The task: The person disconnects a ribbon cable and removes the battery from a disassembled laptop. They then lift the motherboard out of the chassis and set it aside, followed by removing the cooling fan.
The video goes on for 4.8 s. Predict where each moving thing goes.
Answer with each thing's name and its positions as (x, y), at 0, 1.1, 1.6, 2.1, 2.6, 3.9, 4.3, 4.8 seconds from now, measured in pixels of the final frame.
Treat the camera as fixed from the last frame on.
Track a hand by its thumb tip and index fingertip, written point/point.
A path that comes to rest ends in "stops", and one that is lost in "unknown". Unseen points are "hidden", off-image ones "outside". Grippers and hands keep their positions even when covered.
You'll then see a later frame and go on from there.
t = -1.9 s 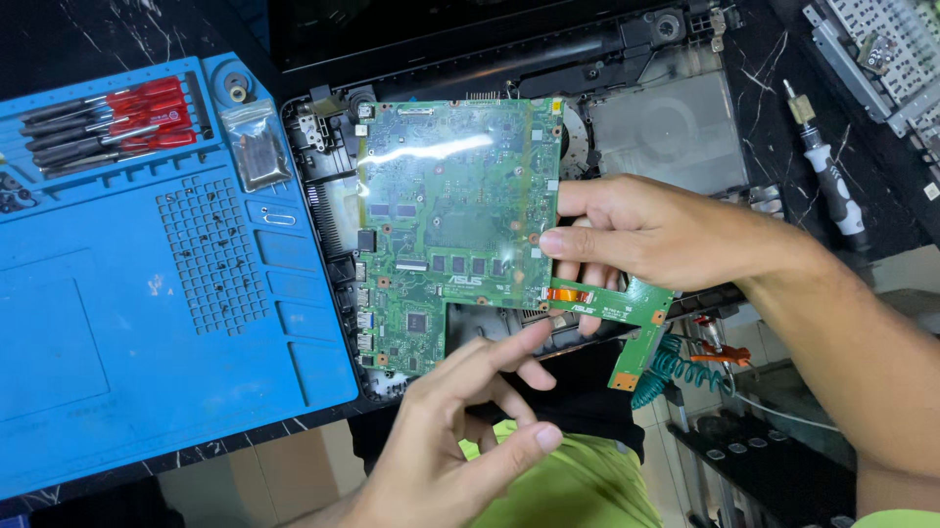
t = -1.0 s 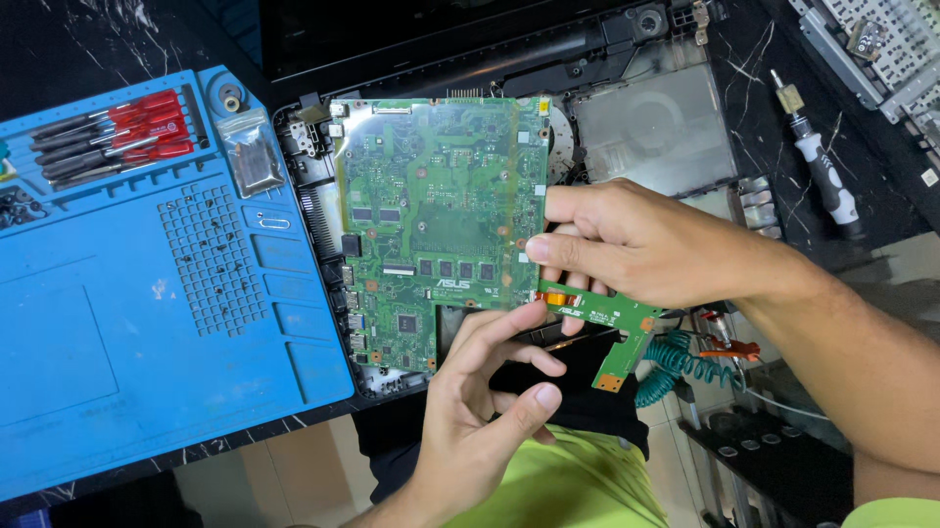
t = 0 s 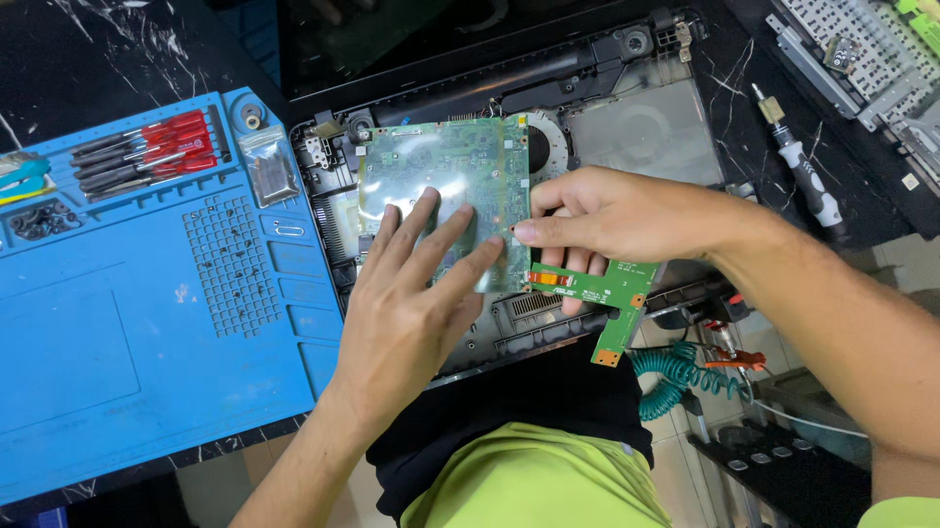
large green motherboard: (438, 217) (435, 216) (439, 212) (443, 203) (432, 212) (509, 184) (515, 176) (516, 181)
small L-shaped green circuit board with orange ribbon cable: (614, 293) (631, 263) (910, 114) outside outside stops
left hand: (476, 285)/(497, 245) (471, 279)/(485, 251) (473, 286)/(487, 251) (474, 283)/(488, 249) (458, 276)/(477, 261) (420, 247)/(417, 147) (428, 253)/(418, 157) (435, 264)/(424, 165)
right hand: (514, 233)/(541, 260) (596, 237)/(566, 206) (937, 57)/outside outside (506, 201)/(516, 151) (660, 188)/(665, 139) (587, 221)/(589, 167) (592, 227)/(593, 170)

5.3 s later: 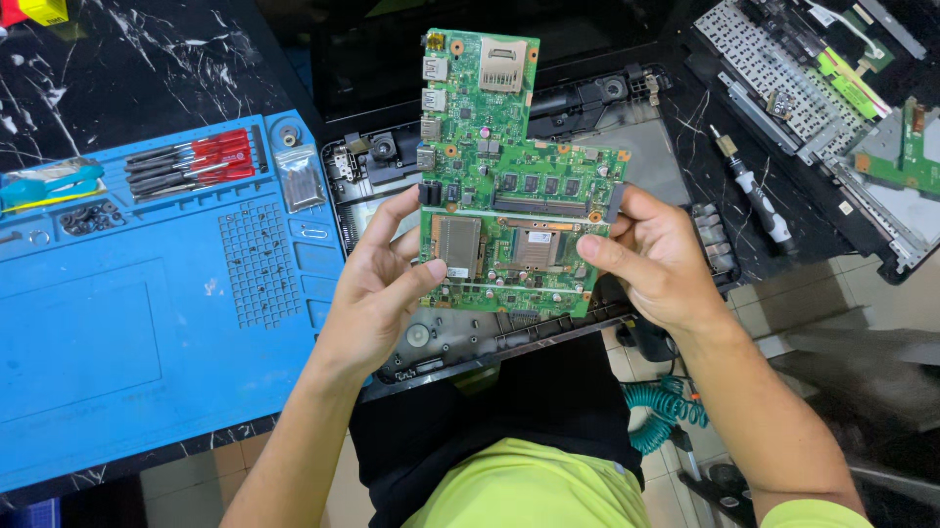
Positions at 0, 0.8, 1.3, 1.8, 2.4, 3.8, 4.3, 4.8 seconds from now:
large green motherboard: (514, 191) (521, 189) (502, 209) (518, 204) (587, 204) (813, 72) stops
left hand: (444, 263)/(434, 183) (458, 294)/(452, 204) (433, 270)/(442, 195) (448, 285)/(431, 231) (467, 278)/(462, 214) (454, 218)/(449, 172) (473, 241)/(469, 164) (481, 256)/(483, 179)
right hand: (578, 239)/(577, 196) (582, 231)/(575, 186) (572, 229)/(546, 192) (589, 243)/(603, 236) (658, 218)/(650, 164) (674, 143)/(675, 132) (546, 178)/(548, 149) (559, 169)/(558, 148)

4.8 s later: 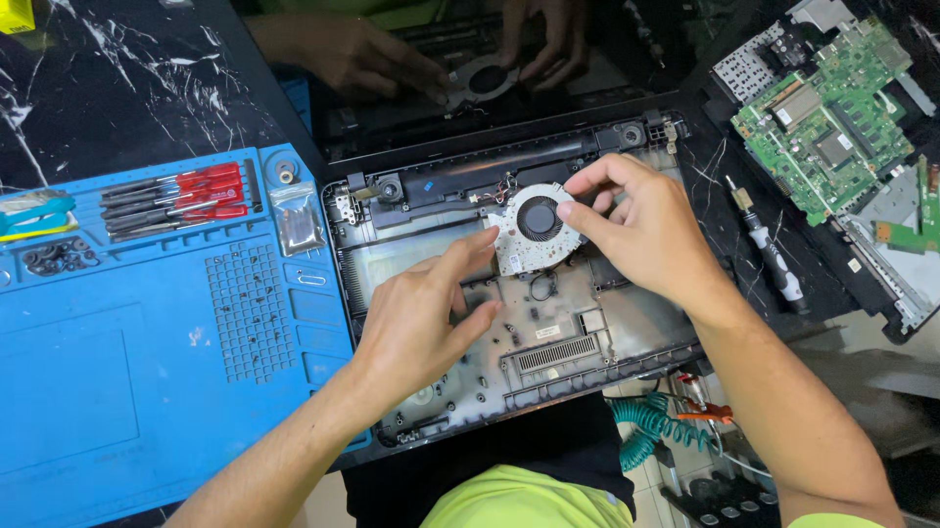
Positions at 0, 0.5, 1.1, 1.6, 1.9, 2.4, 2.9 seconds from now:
silver cooling fan: (533, 227) (557, 210) (554, 217) (536, 207) (527, 187) (597, 257) outside
left hand: (488, 313)/(494, 233) (490, 285)/(493, 231) (529, 247)/(520, 228) (515, 243)/(501, 226) (500, 224)/(491, 203) (532, 265)/(528, 220) (502, 260)/(503, 236)
right hand: (570, 218)/(570, 196) (586, 197)/(580, 169) (596, 197)/(603, 162) (551, 283)/(550, 285) (618, 238)/(614, 222) (635, 253)/(617, 235) outside

